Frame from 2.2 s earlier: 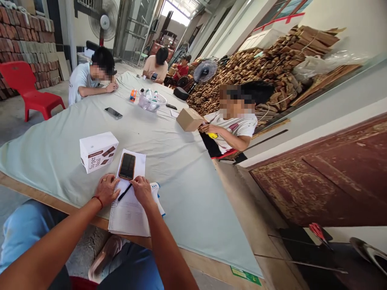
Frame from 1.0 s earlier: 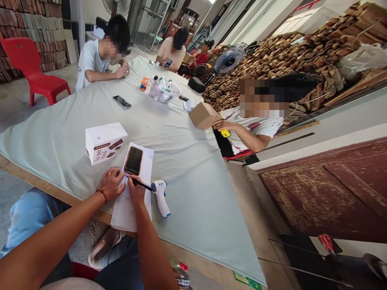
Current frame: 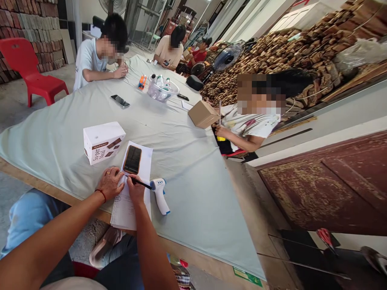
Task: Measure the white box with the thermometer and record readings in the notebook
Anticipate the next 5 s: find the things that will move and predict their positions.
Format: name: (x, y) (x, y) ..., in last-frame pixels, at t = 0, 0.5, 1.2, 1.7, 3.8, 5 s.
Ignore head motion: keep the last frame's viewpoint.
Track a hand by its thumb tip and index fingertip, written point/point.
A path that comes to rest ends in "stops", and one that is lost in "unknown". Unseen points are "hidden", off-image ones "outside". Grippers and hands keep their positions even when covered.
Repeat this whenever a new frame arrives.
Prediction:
white Super Meal box: (103, 142) (103, 142) (103, 142) (103, 142) (107, 152) (97, 140)
white and blue infrared thermometer: (160, 195) (160, 195) (160, 195) (160, 195) (111, 178) (159, 191)
black pen: (141, 183) (141, 183) (141, 182) (141, 182) (128, 186) (128, 186)
left hand: (123, 183)/(124, 175) (123, 183)/(124, 175) (122, 183)/(124, 175) (123, 183)/(124, 175) (95, 159)/(96, 155) (95, 157)/(80, 147)
right hand: (130, 177)/(127, 177) (130, 177)/(128, 178) (130, 178)/(128, 178) (131, 177)/(129, 177) (108, 180)/(108, 184) (151, 192)/(147, 188)

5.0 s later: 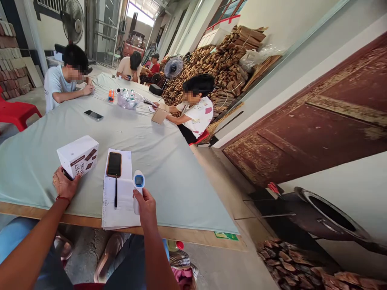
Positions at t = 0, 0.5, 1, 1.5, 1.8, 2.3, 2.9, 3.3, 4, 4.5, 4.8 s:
white and blue infrared thermometer: (138, 186) (145, 188) (146, 193) stops
black pen: (116, 192) (116, 192) (120, 197) (130, 193) (125, 188) stops
left hand: (80, 173)/(64, 167) (101, 188)/(101, 183) (108, 189)/(108, 182) stops
right hand: (134, 190)/(132, 188) (143, 191)/(149, 186) (120, 182)/(116, 178) (121, 184)/(117, 183) (116, 185)/(115, 185) stops

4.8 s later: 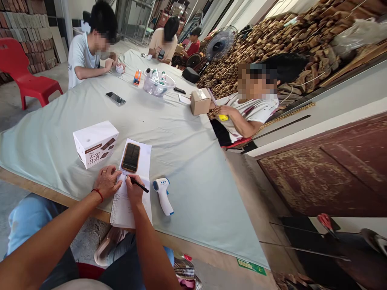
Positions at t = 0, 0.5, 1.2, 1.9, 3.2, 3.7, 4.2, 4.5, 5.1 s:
white Super Meal box: (96, 144) (96, 144) (95, 142) (103, 152) (85, 138) stops
white and blue infrared thermometer: (163, 195) (163, 195) (161, 187) (109, 178) (150, 184) (160, 186) (164, 193) stops
black pen: (138, 184) (141, 188) (128, 187) (128, 187) (128, 187) (128, 187) (136, 186) (139, 188) (144, 180)
left hand: (120, 181)/(121, 174) (120, 181)/(121, 174) (95, 162)/(79, 151) (91, 161)/(90, 155) (88, 158)/(67, 148) (117, 177)/(119, 172) (121, 180)/(121, 173) stops
right hand: (129, 178)/(127, 178) (133, 176)/(131, 176) (157, 191)/(164, 187) (106, 180)/(105, 185) (144, 185)/(141, 181) (156, 186)/(159, 181) (139, 176)/(135, 168) (131, 179)/(130, 175) (131, 176)/(130, 178)

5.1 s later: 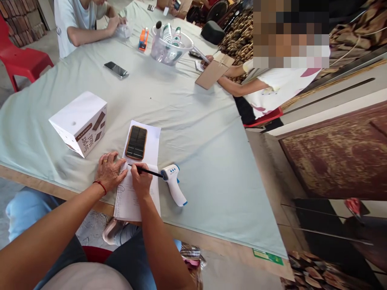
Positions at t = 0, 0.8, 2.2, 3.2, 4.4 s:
white and blue infrared thermometer: (174, 184) (174, 184) (174, 184) (174, 184) (109, 168)
black pen: (149, 172) (147, 172) (149, 173) (150, 180) (138, 201)
right hand: (134, 165)/(132, 167) (133, 165)/(132, 167) (135, 165)/(134, 167) (145, 165)/(142, 159) (104, 171)/(106, 177)

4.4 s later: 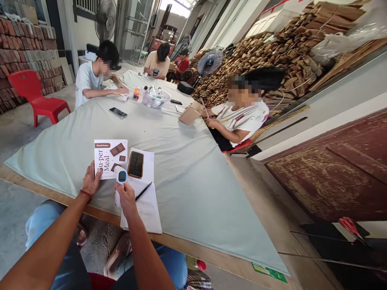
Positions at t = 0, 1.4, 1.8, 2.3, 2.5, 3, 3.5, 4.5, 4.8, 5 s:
white and blue infrared thermometer: (121, 179) (146, 186) (164, 191) (172, 203) stops
black pen: (143, 191) (143, 191) (143, 191) (143, 191) (140, 194) (150, 183) stops
right hand: (116, 184)/(117, 190) (140, 189)/(139, 192) (160, 195)/(161, 191) (154, 189)/(151, 183) (150, 187)/(143, 186) (137, 182)/(137, 183) stops

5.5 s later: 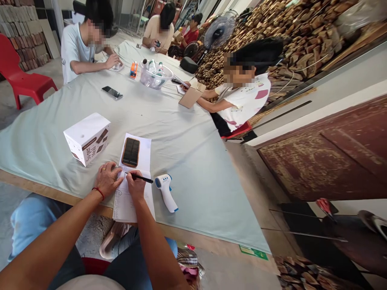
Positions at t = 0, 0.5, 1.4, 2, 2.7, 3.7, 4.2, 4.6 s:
white Super Meal box: (87, 139) (87, 139) (87, 139) (87, 139) (98, 147) (101, 147) (102, 147) (91, 141)
white and blue infrared thermometer: (166, 192) (166, 192) (166, 192) (161, 184) (127, 175) (111, 171) (112, 171) (137, 180)
black pen: (141, 177) (142, 177) (143, 183) (132, 193) stops
right hand: (130, 174)/(129, 174) (131, 174)/(130, 175) (138, 172)/(135, 167) (157, 183)/(162, 175) (125, 182)/(125, 184) (108, 177)/(110, 181) (109, 178)/(109, 181) (133, 190)/(135, 180)

